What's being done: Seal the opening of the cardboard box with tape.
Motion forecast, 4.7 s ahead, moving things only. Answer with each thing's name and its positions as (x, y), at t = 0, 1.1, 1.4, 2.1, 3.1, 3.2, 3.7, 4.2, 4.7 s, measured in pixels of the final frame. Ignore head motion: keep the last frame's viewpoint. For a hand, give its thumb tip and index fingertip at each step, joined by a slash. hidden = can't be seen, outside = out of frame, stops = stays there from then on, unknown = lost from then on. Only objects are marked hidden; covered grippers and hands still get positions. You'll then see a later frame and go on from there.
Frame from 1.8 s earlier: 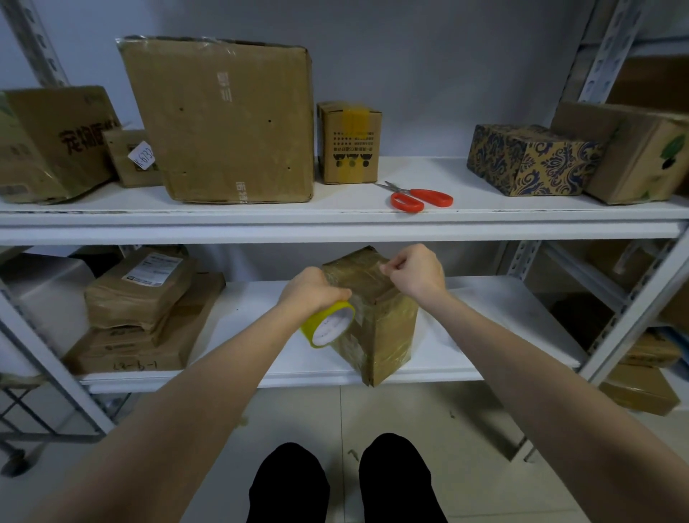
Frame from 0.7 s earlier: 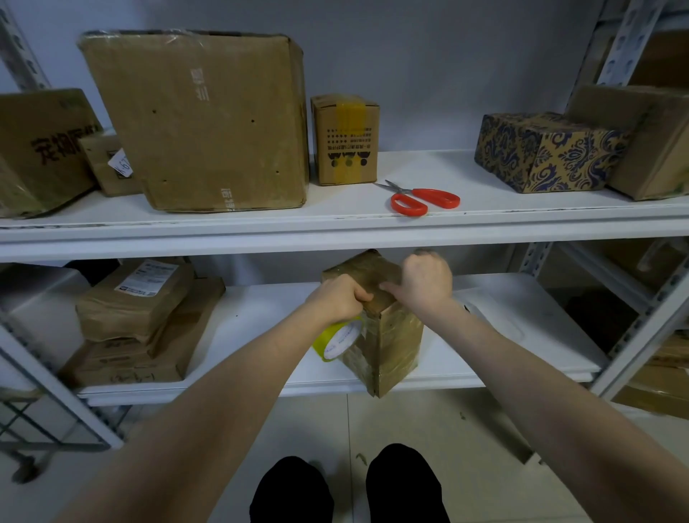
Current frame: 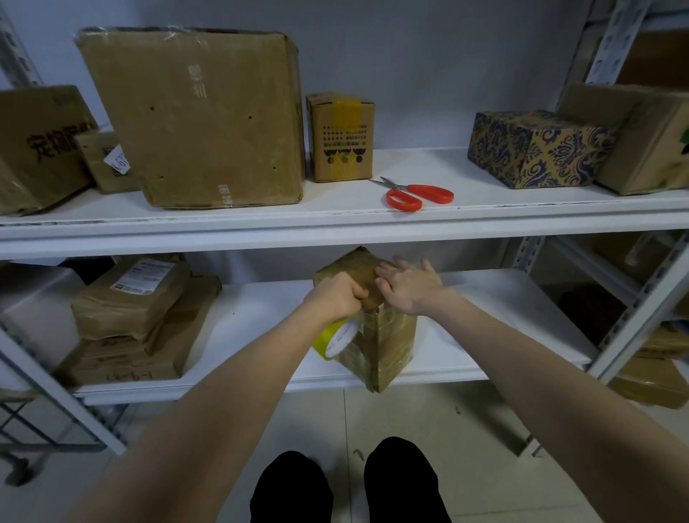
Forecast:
yellow tape roll: (337, 336) (341, 350) (350, 357) (375, 357) (367, 365) (368, 366) (370, 367) (368, 364) (364, 365)
red-handled scissors: (411, 194) (411, 194) (411, 194) (411, 194) (411, 194) (411, 194) (400, 194) (393, 208) (445, 362)
left hand: (355, 303)/(371, 297) (356, 311)/(335, 322) (364, 315)/(340, 332) (373, 338)/(374, 343) (364, 333)/(359, 323) (362, 327)/(363, 322) (368, 317)/(369, 313) (371, 328)/(365, 326) (371, 336)/(373, 339)
right hand: (378, 277)/(375, 268) (355, 295)/(382, 290) (358, 301)/(383, 292) (368, 313)/(386, 278) (371, 317)/(381, 271) (374, 294)/(380, 278) (408, 177)/(432, 188) (398, 213)/(421, 210) (431, 359)/(453, 380)

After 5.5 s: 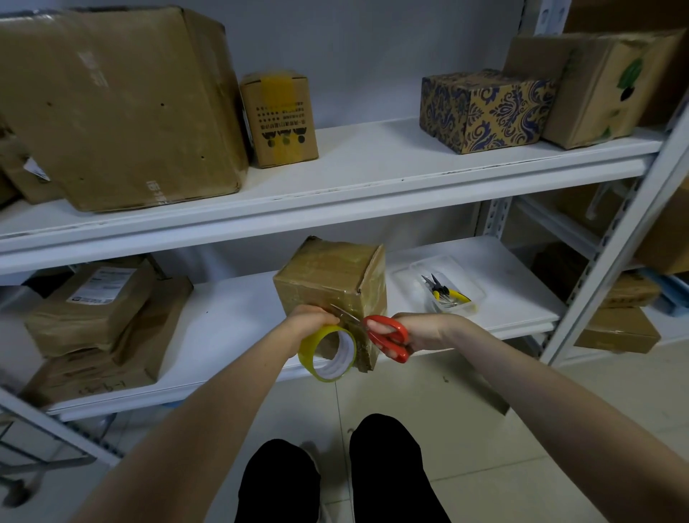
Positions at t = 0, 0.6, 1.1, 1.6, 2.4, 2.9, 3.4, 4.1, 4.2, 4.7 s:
yellow tape roll: (328, 353) (312, 353) (310, 347) (305, 350) (281, 355) (292, 349) (287, 342) (277, 355) (275, 355) (227, 348)
red-handled scissors: (380, 334) (377, 337) (375, 336) (368, 336) (388, 359) (361, 196) (360, 171) (372, 167) stops
left hand: (339, 321)/(335, 321) (338, 327)/(328, 316) (327, 324)/(322, 323) (325, 320)/(322, 319) (308, 312)/(306, 320) (313, 303)/(313, 306) (308, 295)/(306, 304) (295, 310)/(300, 317) (289, 310)/(295, 317) (242, 315)/(247, 313)
right hand: (363, 323)/(379, 344) (360, 334)/(387, 343) (354, 335)/(375, 345) (344, 327)/(376, 346) (354, 371)/(394, 371) (354, 213)/(388, 188) (327, 172)/(322, 169) (337, 291)/(339, 260) (329, 282)/(330, 261) (259, 314)/(256, 324)

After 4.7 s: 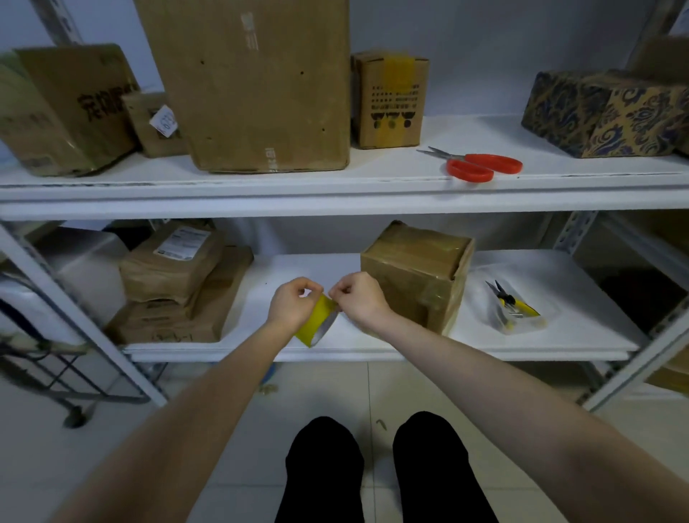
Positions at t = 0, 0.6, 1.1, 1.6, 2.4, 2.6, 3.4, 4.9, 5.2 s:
brown cardboard box with white and yellow label: (418, 280) (418, 280) (418, 280) (418, 280) (418, 280) (418, 280) (418, 280) (418, 289) (422, 299)
yellow tape roll: (317, 320) (269, 309) (261, 310) (261, 318) (260, 332) stops
red-handled scissors: (475, 164) (475, 164) (475, 164) (475, 164) (475, 164) (444, 167) (350, 278) (333, 313) (333, 313)
left hand: (319, 292)/(325, 290) (279, 289)/(261, 306) (264, 305)/(258, 308) (268, 317)/(266, 302) (360, 258)/(362, 272) (391, 232)/(397, 244) (313, 259)/(339, 286) (460, 274)/(436, 268) (439, 295)/(421, 286)
right hand: (336, 293)/(331, 302) (309, 286)/(309, 292) (292, 311)/(300, 308) (315, 315)/(318, 310) (427, 190)/(428, 175) (474, 147)/(487, 142) (351, 281)/(357, 285) (468, 345)/(473, 346) (477, 306)/(469, 326)

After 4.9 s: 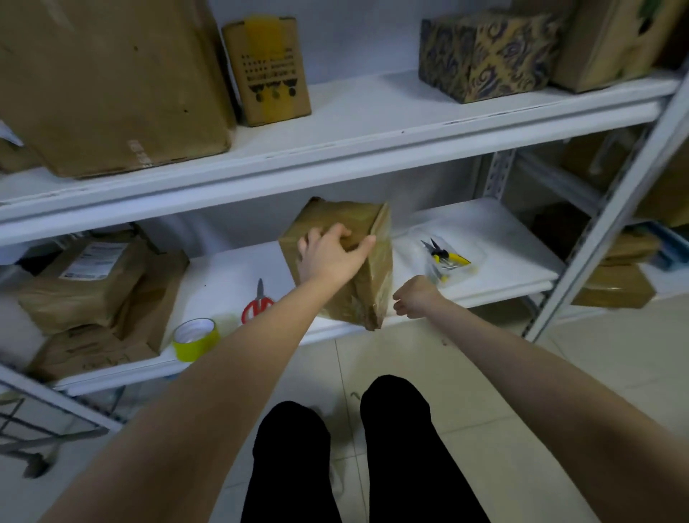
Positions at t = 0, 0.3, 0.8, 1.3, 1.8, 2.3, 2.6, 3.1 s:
brown cardboard box with white and yellow label: (344, 261) (347, 270) (328, 271) (341, 275) (344, 285) (347, 288) (342, 261) (337, 278)
left hand: (371, 239)/(353, 237) (353, 264)/(334, 258) (313, 223)/(300, 239) (300, 300)/(293, 295) (333, 296)/(329, 296) (330, 308)/(321, 292) (320, 293)/(303, 270) (316, 286)/(305, 279)
right hand: (402, 305)/(403, 305) (404, 267)/(403, 286) (368, 284)/(372, 292) (390, 279)/(410, 263) (388, 278)/(397, 298) (381, 297)/(396, 279) (380, 296)/(394, 275) (359, 285)/(375, 268)

